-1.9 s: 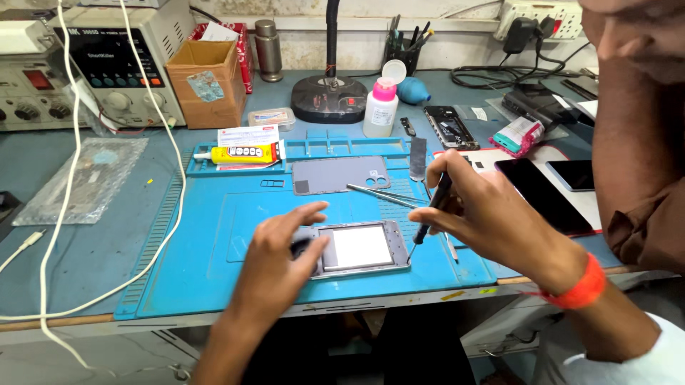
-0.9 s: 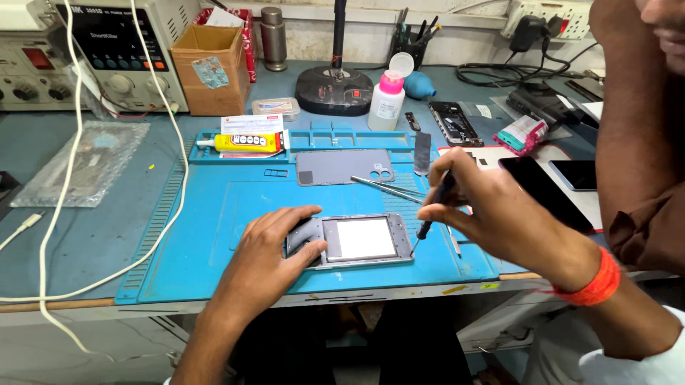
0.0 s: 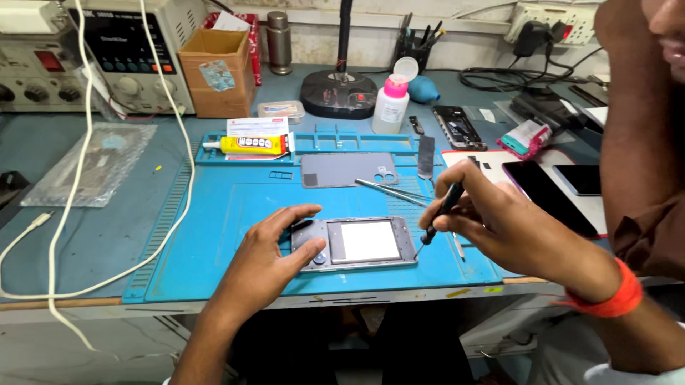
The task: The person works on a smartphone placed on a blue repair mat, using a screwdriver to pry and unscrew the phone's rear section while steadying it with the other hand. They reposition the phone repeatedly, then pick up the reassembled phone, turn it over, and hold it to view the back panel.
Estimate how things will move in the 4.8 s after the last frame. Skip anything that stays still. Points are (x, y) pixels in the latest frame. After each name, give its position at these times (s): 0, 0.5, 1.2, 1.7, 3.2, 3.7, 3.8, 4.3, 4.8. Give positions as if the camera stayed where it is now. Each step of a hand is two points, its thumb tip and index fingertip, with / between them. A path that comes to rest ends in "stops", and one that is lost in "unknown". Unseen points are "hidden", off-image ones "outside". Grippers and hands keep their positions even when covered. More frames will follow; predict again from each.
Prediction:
black precision screwdriver: (440, 214) (477, 194) (465, 198) (457, 200) hidden hidden hidden (454, 201) (454, 201)
small black SIM tray: (280, 174) (280, 174) (280, 174) (280, 174) (280, 174) (303, 184) (308, 186) (330, 196) (392, 179)
left hand: (323, 244)/(317, 212) (313, 283)/(304, 207) (313, 288)/(297, 214) (313, 285)/(310, 251) (317, 276)/(313, 231) (302, 188)/(294, 168) (301, 185)/(293, 170) (328, 204)/(326, 194) (364, 273)/(364, 216)
right hand: (432, 224)/(443, 195) (476, 192)/(506, 163) (460, 208)/(460, 195) (454, 211)/(455, 195) (388, 184)/(392, 143) (384, 179)/(383, 144) (384, 178)/(383, 144) (343, 195)/(335, 179) (408, 181)/(404, 171)

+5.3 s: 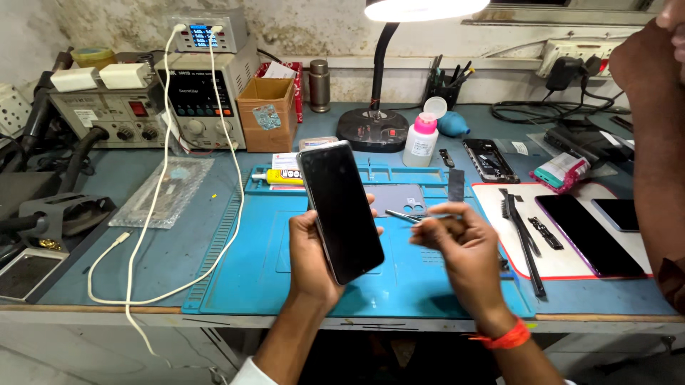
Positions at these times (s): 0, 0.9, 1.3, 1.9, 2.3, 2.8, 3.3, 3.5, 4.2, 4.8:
smartphone: (340, 212) (350, 238) (348, 238) (348, 235) (349, 234) (348, 230) (345, 226) (343, 224) stops
small black SIM tray: (421, 218) (418, 258) (400, 268) (403, 266) (402, 267) (401, 266) (401, 260) (400, 258) stops
left hand: (315, 211)/(352, 188) (320, 210)/(371, 211) (325, 211)/(368, 209) (323, 209)/(365, 207) (325, 206)/(368, 205) (325, 204)/(362, 201) (327, 203)/(356, 199) (325, 203)/(351, 196) (320, 202)/(345, 195) (321, 201)/(345, 196)
right hand: (433, 223)/(432, 212) (433, 251)/(428, 243) (407, 266)/(399, 259) (408, 260)/(400, 258) (408, 259)/(401, 256) (410, 257)/(400, 253) (408, 250)/(396, 248) (408, 247)/(399, 243) (400, 242)/(393, 239) (401, 243)/(393, 240)

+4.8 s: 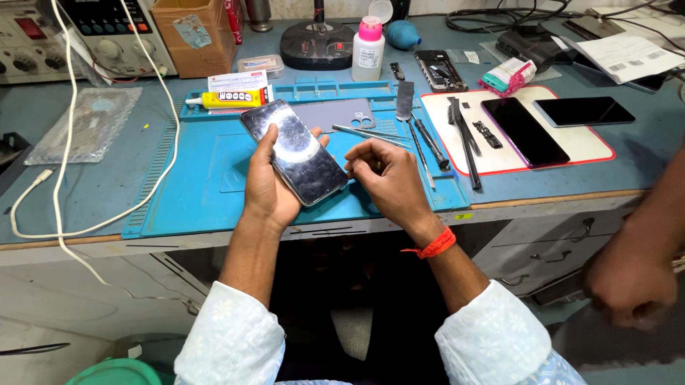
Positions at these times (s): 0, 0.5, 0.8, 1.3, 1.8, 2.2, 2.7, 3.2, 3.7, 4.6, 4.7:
smartphone: (294, 153) (292, 151) (292, 150) (291, 148) (298, 150) (296, 155) (294, 153) (293, 171) (289, 178) stops
left hand: (270, 126)/(298, 121) (274, 130)/(307, 124) (272, 129)/(302, 119) (266, 125)/(297, 118) (279, 127)/(267, 124) (279, 132)/(256, 122) (268, 143)/(228, 142) (224, 163)/(233, 148) (219, 170)/(236, 139) stops
right hand: (356, 162)/(348, 160) (357, 161)/(350, 159) (357, 160)/(350, 159) (355, 161)/(350, 159) (346, 190)/(345, 178) (336, 201)/(331, 172) (348, 183)/(340, 161) (348, 191)/(340, 165) (357, 131)/(358, 91) (361, 126)/(361, 84) (362, 120)/(363, 88)

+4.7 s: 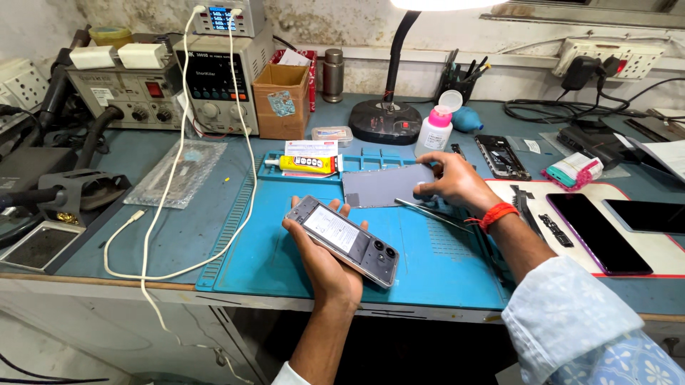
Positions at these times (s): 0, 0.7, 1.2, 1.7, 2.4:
phone back panel: (390, 185) (388, 174) (351, 211) (340, 237) (343, 248)
left hand: (282, 228)/(298, 198) (281, 226)/(298, 198) (276, 230)/(305, 197) (268, 234)/(296, 198) (267, 230)/(301, 211)
right hand: (413, 191)/(417, 160) (430, 181)/(438, 179) (397, 230)/(407, 224) (382, 274)/(394, 268) (557, 250)/(546, 200)

